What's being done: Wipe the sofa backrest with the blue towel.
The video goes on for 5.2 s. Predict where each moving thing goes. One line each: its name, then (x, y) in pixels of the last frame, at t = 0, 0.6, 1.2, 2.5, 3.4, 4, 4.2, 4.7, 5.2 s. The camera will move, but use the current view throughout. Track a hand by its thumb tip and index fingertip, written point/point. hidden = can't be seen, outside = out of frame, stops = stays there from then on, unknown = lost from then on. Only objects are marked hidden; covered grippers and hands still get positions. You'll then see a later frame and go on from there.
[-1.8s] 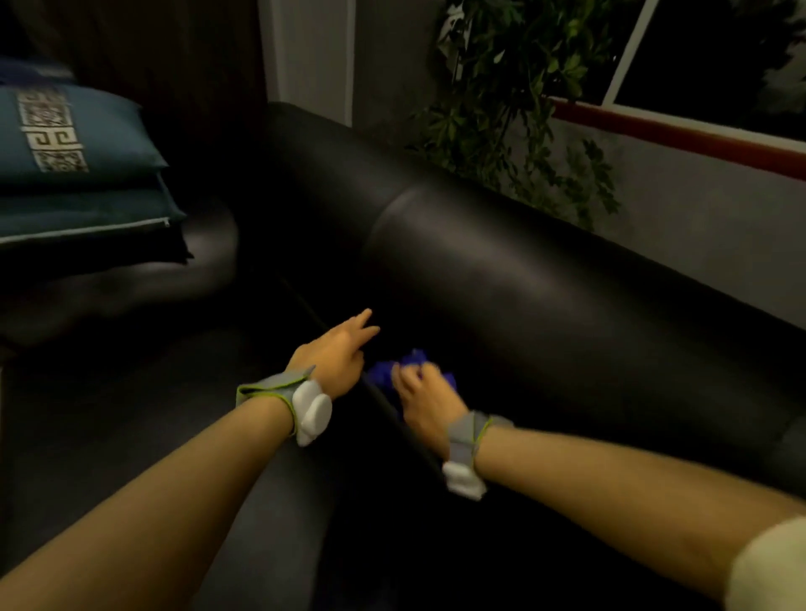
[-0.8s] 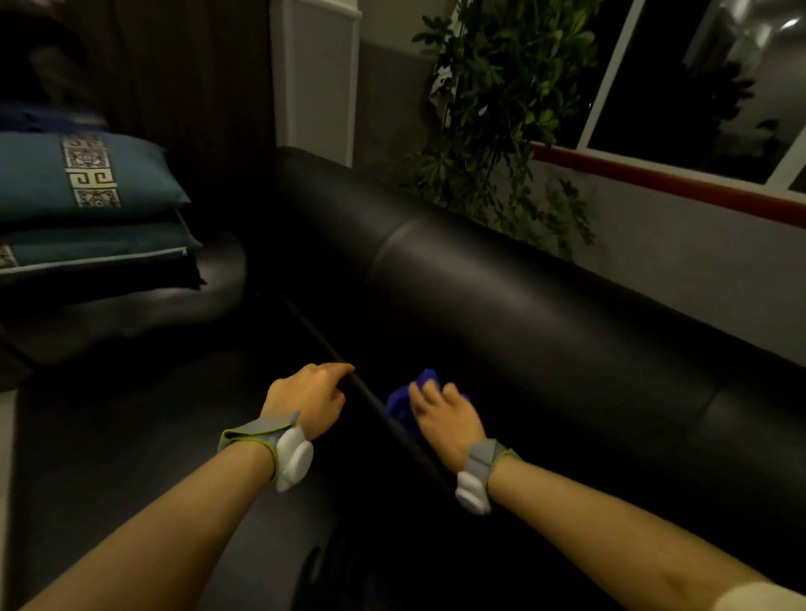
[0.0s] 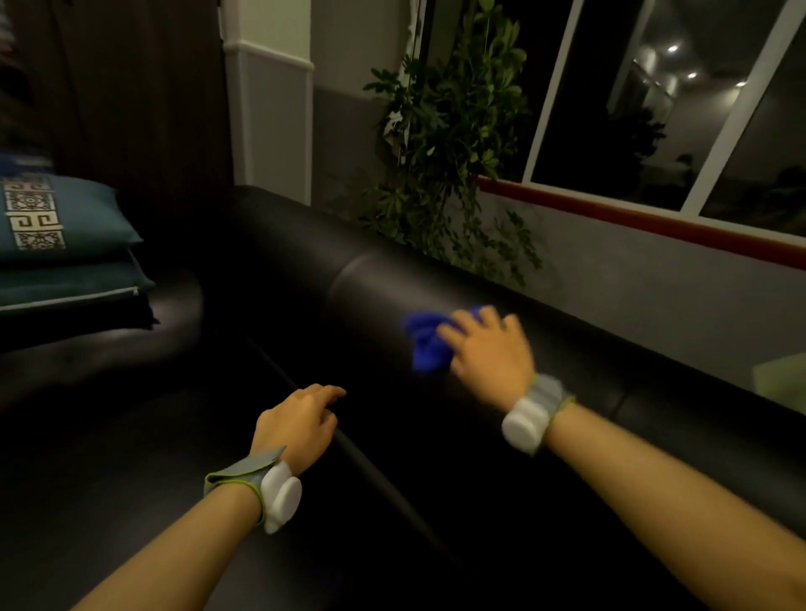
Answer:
blue towel: (432, 338) (447, 434) (476, 371) (380, 454) (395, 560) (414, 563) (416, 564) (466, 316) (502, 309)
left hand: (329, 405)/(345, 378) (365, 393)/(379, 378) (412, 374)/(434, 343) (387, 352)/(421, 310) (388, 353)/(422, 310) (391, 357)/(423, 311) (391, 360)/(422, 312) (389, 354)/(425, 308) (426, 329)/(424, 316)
right hand: (462, 365)/(454, 343) (484, 478)/(465, 451) (504, 412)/(486, 384) (392, 477)/(375, 453) (414, 600)/(400, 591) (429, 599)/(407, 568) (434, 596)/(415, 568) (490, 347)/(484, 318) (521, 321)/(509, 297)

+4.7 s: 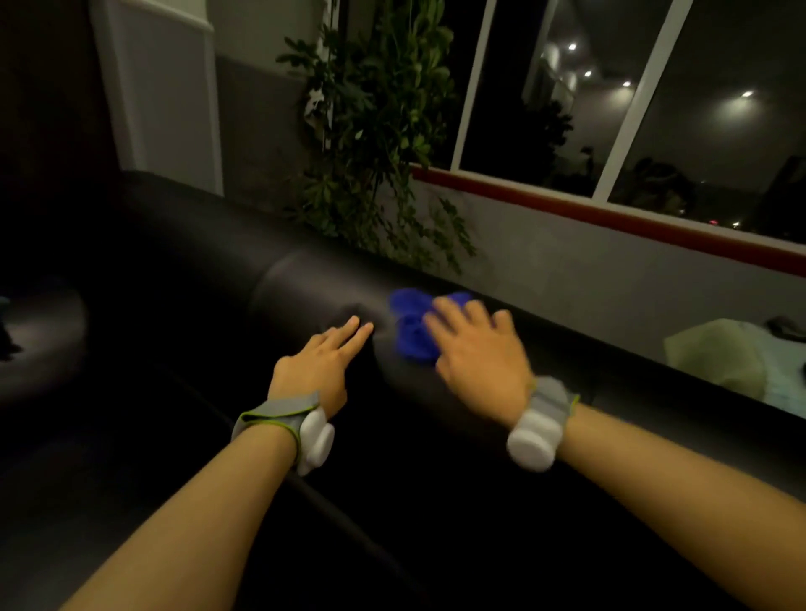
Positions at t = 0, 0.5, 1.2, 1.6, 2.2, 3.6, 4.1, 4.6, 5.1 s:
blue towel: (418, 321) (456, 311) (540, 317) (458, 308) (534, 327) (584, 353) (580, 354) (617, 366) (584, 364)
left hand: (332, 372)/(371, 315) (374, 340)/(370, 324) (414, 296)/(417, 276) (414, 299)/(416, 279) (420, 301)/(421, 272) (506, 332)/(500, 304) (504, 332)/(501, 307) (494, 331)/(496, 306) (493, 344)/(488, 313)
right hand: (448, 355)/(437, 322) (478, 323)/(463, 297) (539, 311)/(550, 332) (465, 348)/(442, 310) (539, 354)/(516, 324) (586, 347)/(583, 348) (580, 349)/(573, 333) (627, 345)/(614, 355) (596, 358)/(580, 335)

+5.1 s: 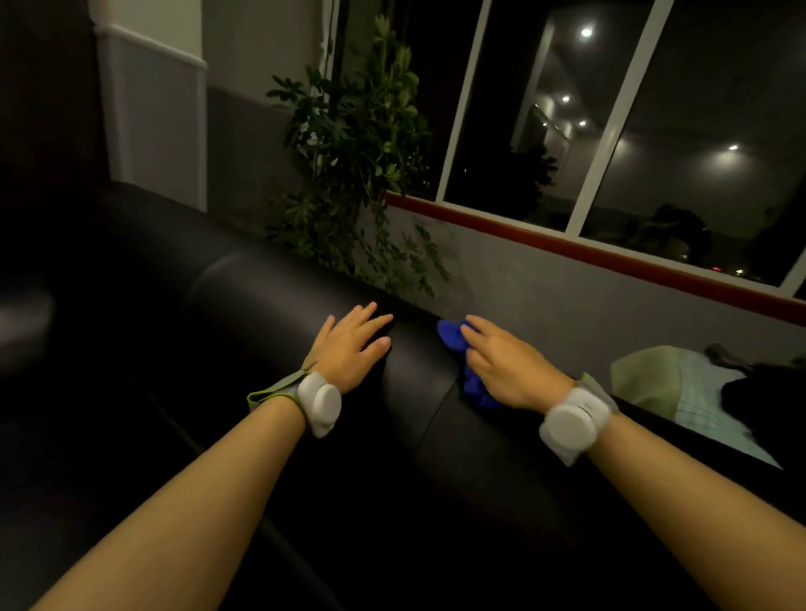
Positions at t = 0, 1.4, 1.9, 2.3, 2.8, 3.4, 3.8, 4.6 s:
blue towel: (463, 357) (352, 489) (334, 510) (303, 497) (271, 514) (292, 598) (252, 599) outside
left hand: (385, 336)/(389, 310) (361, 360)/(369, 328) (356, 368)/(368, 332) (262, 482)/(257, 415) (235, 575)/(252, 510) (221, 585)/(251, 519) (213, 572)/(250, 521) (227, 568)/(252, 519)
right hand: (469, 349)/(465, 331) (398, 531)/(382, 516) (363, 543)/(347, 522) (330, 543)/(316, 529) (290, 554)/(284, 541) outside outside outside

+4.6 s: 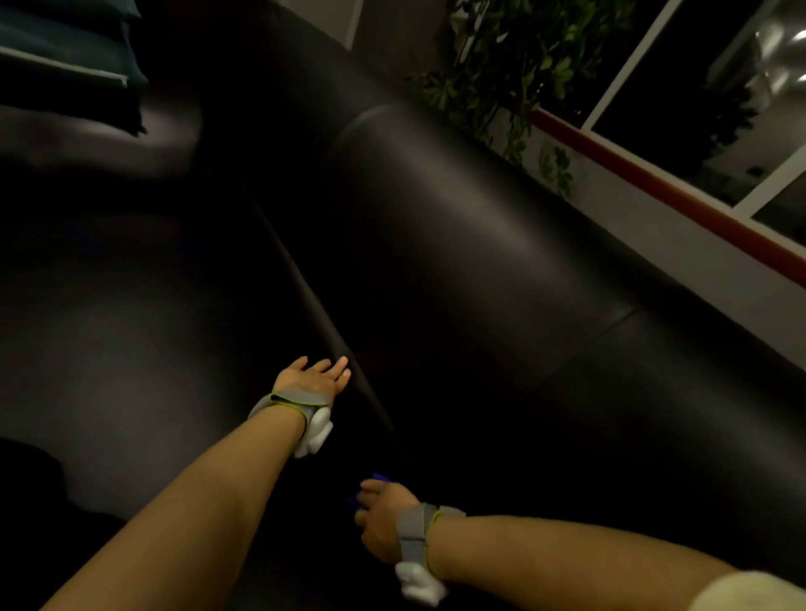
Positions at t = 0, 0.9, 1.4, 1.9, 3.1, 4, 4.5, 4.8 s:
blue towel: (370, 488) (496, 370) (704, 317) (691, 310) outside outside (628, 326) outside
left hand: (324, 397)/(349, 368) (370, 365)/(401, 313) (573, 298)/(597, 247) (596, 287)/(606, 250) (599, 284)/(606, 251) (598, 286)/(604, 255) (582, 274)/(598, 253) (554, 315)/(565, 274)
right hand: (360, 525)/(339, 551) (539, 415)/(526, 398) (728, 394)/(702, 337) (715, 333)/(684, 305) outside outside (607, 425)/(625, 357) outside

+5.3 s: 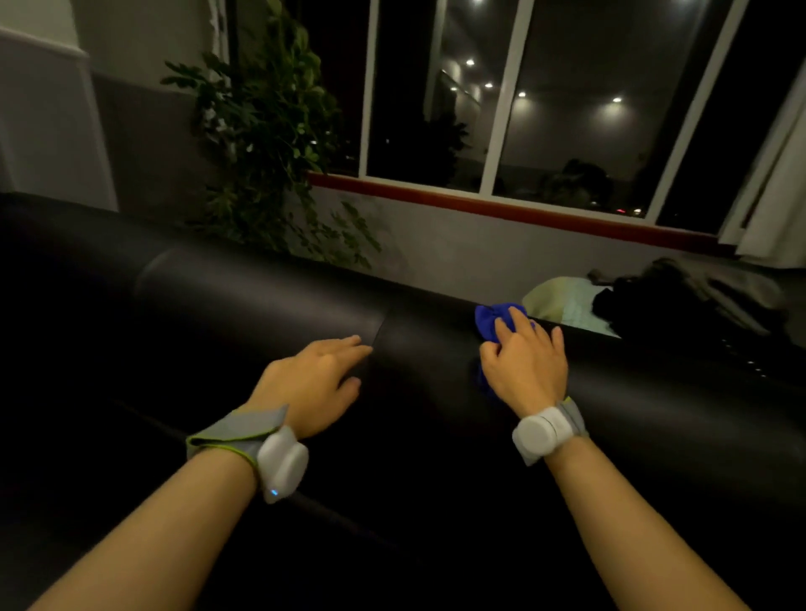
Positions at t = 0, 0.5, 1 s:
left hand: (359, 373)/(372, 333) (349, 349)/(373, 324) (411, 309)/(415, 299)

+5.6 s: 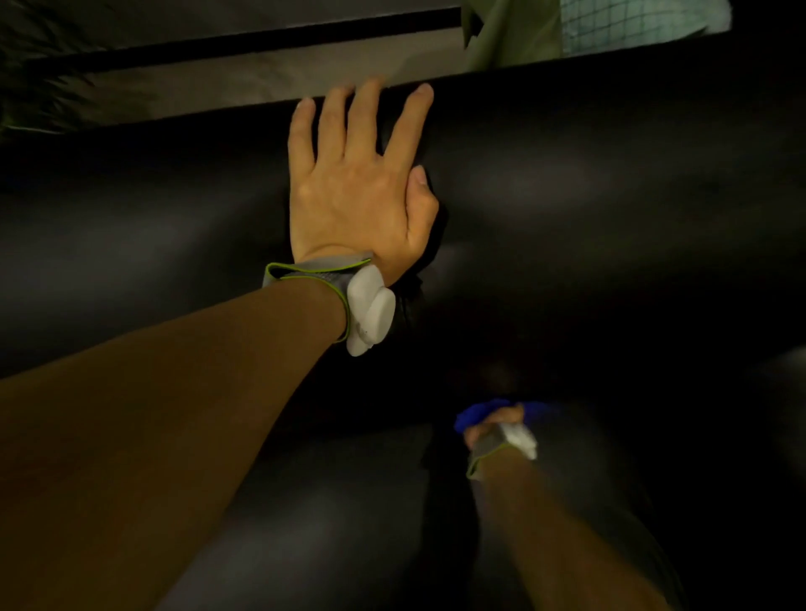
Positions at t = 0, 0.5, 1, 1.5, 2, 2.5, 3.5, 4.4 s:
blue towel: hidden hidden (708, 328) (713, 124) (749, 55) outside outside outside
left hand: (416, 169)/(409, 86) (415, 173)/(409, 85) (412, 173)/(406, 85) (565, 119)/(522, 74) (612, 141)/(594, 76) (611, 140)/(602, 63) (609, 139)/(594, 67) (608, 140)/(600, 62)

